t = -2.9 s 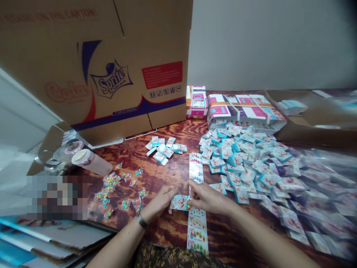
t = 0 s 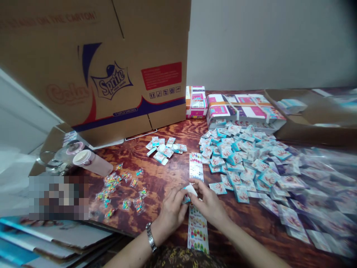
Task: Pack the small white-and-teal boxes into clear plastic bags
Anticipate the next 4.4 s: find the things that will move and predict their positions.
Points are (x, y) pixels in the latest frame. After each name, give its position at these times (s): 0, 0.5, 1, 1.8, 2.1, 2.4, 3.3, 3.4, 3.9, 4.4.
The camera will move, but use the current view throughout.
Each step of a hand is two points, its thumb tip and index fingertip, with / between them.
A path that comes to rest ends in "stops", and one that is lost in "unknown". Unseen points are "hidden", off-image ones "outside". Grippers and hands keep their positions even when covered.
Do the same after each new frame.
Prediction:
colorful nail sticker sheet: hidden hidden hidden hidden (191, 180) (190, 198) (186, 200) (186, 200) (185, 197) (186, 196)
left hand: (183, 203)/(190, 192) (179, 201)/(183, 185) (183, 198)/(183, 179) (190, 220)/(194, 201) (193, 207)/(188, 182) (184, 191)/(187, 192) (183, 199)/(186, 197) (180, 200)/(186, 201) (151, 197)/(153, 190) (163, 197)/(167, 193)
right hand: (190, 192)/(188, 182) (188, 192)/(184, 188) (189, 197)/(185, 184) (197, 195)/(193, 184) (196, 194)/(190, 193) (199, 189)/(190, 188) (194, 185)/(190, 190) (191, 187)/(188, 193) (187, 197)/(189, 201) (188, 196)/(186, 198)

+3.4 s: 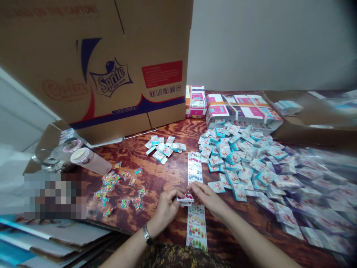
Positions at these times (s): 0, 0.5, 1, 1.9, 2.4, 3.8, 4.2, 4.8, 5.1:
small white-and-teal box: hidden hidden hidden hidden hidden (174, 186) (177, 189) (179, 195) (180, 197)
colorful nail sticker sheet: (185, 199) (185, 195) (185, 194) (170, 195) (166, 203) (180, 188) (181, 190) (183, 192) hidden
small clear bag of colorful candy: (142, 192) (142, 192) (142, 192) (142, 192) hidden (176, 188) hidden hidden hidden
left hand: (180, 199)/(186, 200) (150, 195)/(152, 189) (163, 196)/(166, 191) (159, 186)/(162, 184) (159, 176)/(161, 174) (169, 191)/(174, 179) (171, 194)/(178, 185) (171, 198)/(181, 187) (176, 200)/(182, 189)
right hand: (191, 186)/(188, 192) (187, 196)/(188, 200) (187, 194)/(186, 197) (175, 197)/(172, 198) (174, 205)/(167, 203) (180, 190)/(182, 193) (182, 195)/(183, 197) (181, 195)/(185, 193) (182, 195)/(183, 189)

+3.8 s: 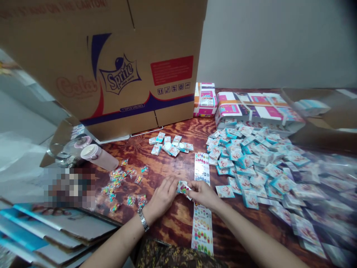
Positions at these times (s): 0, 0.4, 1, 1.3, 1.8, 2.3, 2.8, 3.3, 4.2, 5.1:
small white-and-teal box: (180, 187) (184, 191) (186, 196) (186, 199) (186, 197) (191, 197) (189, 193) (187, 194) (189, 197) hidden
left hand: (176, 192)/(180, 180) (177, 196)/(185, 186) (177, 199)/(188, 189) (182, 202)/(189, 191) (182, 201)/(189, 189) (184, 203)/(193, 191) (186, 201)/(191, 190) (182, 199)/(189, 188) (184, 199)/(186, 179) (195, 214)/(200, 199)
right hand: (187, 192)/(188, 195) (188, 197)/(190, 200) (188, 198)/(191, 196) (189, 197)/(190, 191) (190, 196)/(189, 193) (191, 195)/(187, 183) (194, 196)/(188, 183) (192, 191)/(187, 186) (189, 200)/(184, 187) (203, 197)/(202, 189)

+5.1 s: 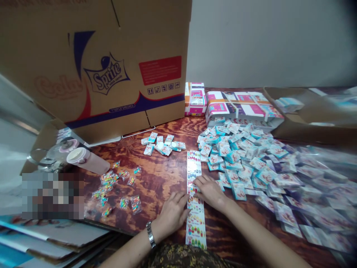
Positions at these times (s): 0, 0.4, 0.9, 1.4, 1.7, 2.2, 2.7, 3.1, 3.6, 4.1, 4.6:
colorful nail sticker sheet: (194, 190) (194, 190) (194, 188) (193, 192) (182, 198) (184, 197) (182, 194) (182, 196) (176, 204) (177, 199) (173, 185)
small clear bag of colorful candy: (135, 203) (135, 203) (135, 203) (135, 203) (135, 203) (135, 203) (135, 203) (135, 203) (135, 203) (161, 192) (163, 197)
left hand: (188, 210)/(192, 195) (189, 210)/(193, 193) (187, 198)/(187, 186) (190, 198)/(195, 199) (184, 190)/(182, 188) (179, 189)/(186, 185) (183, 194)/(182, 189) (180, 193)/(179, 190) (162, 208)/(165, 203) (165, 214)/(168, 200) (173, 210)/(175, 197)
right hand: (196, 193)/(195, 185) (195, 191)/(194, 186) (197, 182)/(194, 183) (196, 179)/(194, 180) (188, 197)/(185, 200) (187, 189)/(185, 193) (187, 190)/(182, 190) (191, 201)/(180, 198) (180, 203)/(181, 210) (180, 199)/(179, 203) (178, 188)/(173, 185)

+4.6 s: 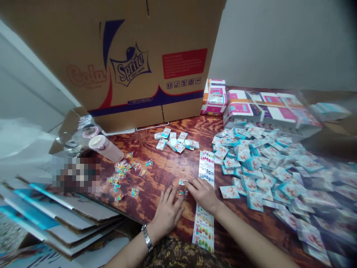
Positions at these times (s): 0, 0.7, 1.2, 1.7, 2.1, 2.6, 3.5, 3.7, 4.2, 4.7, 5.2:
small white-and-teal box: hidden hidden hidden hidden hidden (175, 183) (170, 183) (175, 182) (183, 186) (185, 184) (188, 188)
colorful nail sticker sheet: (184, 182) (181, 183) (182, 192) (184, 190) (192, 192) (194, 193) (193, 194) (191, 192) (194, 187) (194, 189) (196, 191)
left hand: (182, 208)/(185, 195) (170, 207)/(174, 198) (180, 194)/(178, 180) (184, 190)/(182, 190) (181, 146)/(180, 139) (172, 170)/(174, 163) (168, 187)/(168, 175) (173, 187)/(173, 175) (181, 191)/(184, 179) (180, 188)/(184, 177) (182, 192)/(186, 181)
right hand: (189, 187)/(185, 182) (186, 185)/(184, 187) (183, 194)/(183, 195) (185, 190)/(185, 193) (193, 191)/(194, 196) (195, 193)/(196, 198) (194, 195)/(194, 199) (192, 191)/(192, 195) (195, 187)/(194, 190) (195, 190)/(193, 193) (195, 189)/(195, 193)

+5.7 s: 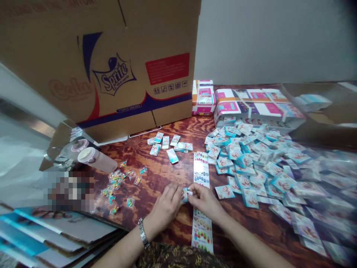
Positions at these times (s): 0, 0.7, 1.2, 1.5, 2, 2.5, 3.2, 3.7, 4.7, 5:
left hand: (181, 200)/(184, 187) (179, 203)/(186, 190) (181, 205)/(191, 192) (182, 205)/(190, 195) (183, 204)/(191, 193) (183, 205)/(190, 192) (182, 203)/(184, 184) (184, 203)/(182, 183) (189, 204)/(187, 182) (187, 199)/(185, 179)
right hand: (186, 195)/(188, 196) (188, 197)/(188, 199) (188, 197)/(185, 190) (189, 198)/(185, 189) (190, 195)/(187, 183) (191, 198)/(189, 188) (190, 195)/(186, 193) (191, 194)/(186, 192) (193, 194)/(190, 186) (194, 200)/(189, 188)

